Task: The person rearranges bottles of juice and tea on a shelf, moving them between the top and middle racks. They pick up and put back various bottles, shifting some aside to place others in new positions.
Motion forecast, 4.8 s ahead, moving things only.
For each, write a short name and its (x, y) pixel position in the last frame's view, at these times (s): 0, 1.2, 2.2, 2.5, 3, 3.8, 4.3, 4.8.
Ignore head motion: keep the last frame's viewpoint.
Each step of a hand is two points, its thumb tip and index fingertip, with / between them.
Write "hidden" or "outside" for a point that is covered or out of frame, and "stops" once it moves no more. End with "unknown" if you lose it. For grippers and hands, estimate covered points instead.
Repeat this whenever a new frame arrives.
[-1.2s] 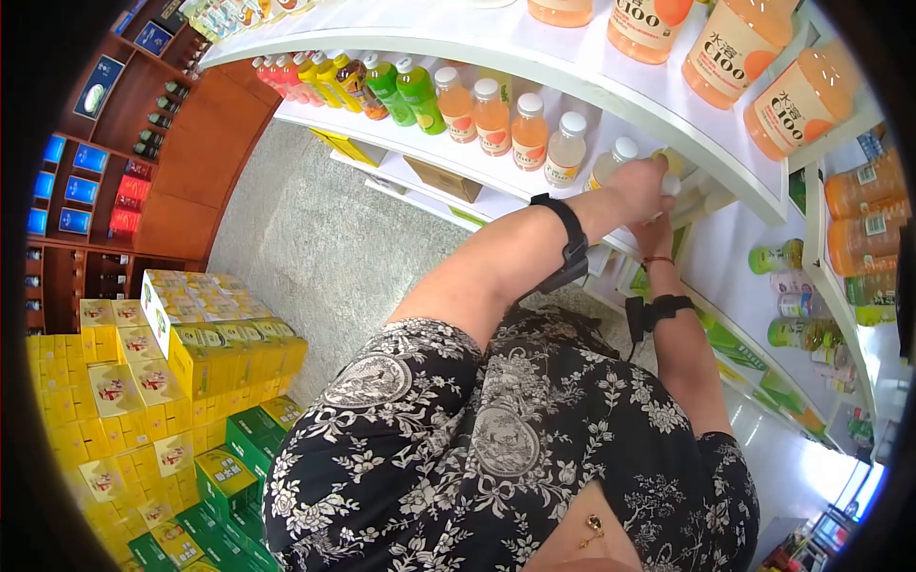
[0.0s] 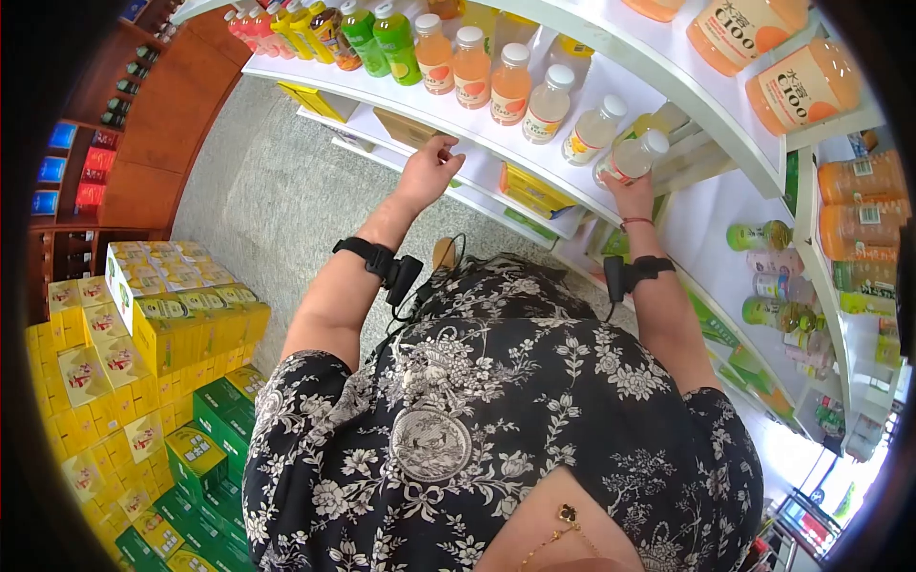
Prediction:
left hand: (462, 159)/(454, 145) (282, 137)/(277, 132) (246, 72)/(238, 70) (256, 58)/(248, 48) (263, 50)/(260, 46) (276, 55)/(268, 46) stops
right hand: (602, 173)/(630, 158) (585, 196)/(604, 200) (311, 96)/(315, 93) (283, 86)/(289, 83) stops

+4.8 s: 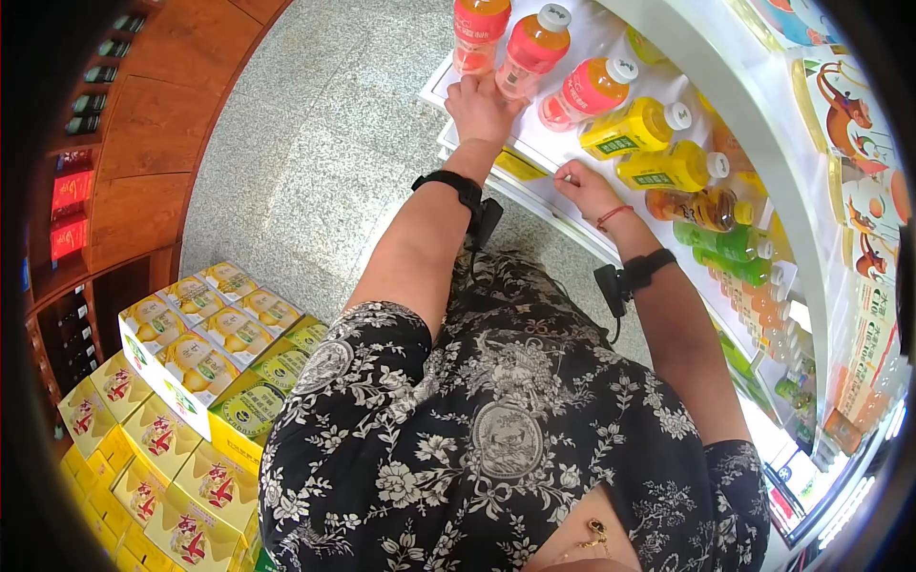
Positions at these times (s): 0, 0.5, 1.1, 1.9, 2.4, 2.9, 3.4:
left hand: (525, 102)/(500, 79) (552, 142)/(529, 109) (569, 134)/(540, 106) (564, 131)/(533, 105) (554, 143)/(528, 116) (571, 167)/(572, 132) (567, 172)/(569, 132)
right hand: (554, 186)/(556, 181) (555, 186)/(557, 181) (581, 182)/(578, 178) (585, 182)/(589, 172) (587, 163)/(604, 155) (591, 158)/(605, 150) (593, 160)/(610, 144)

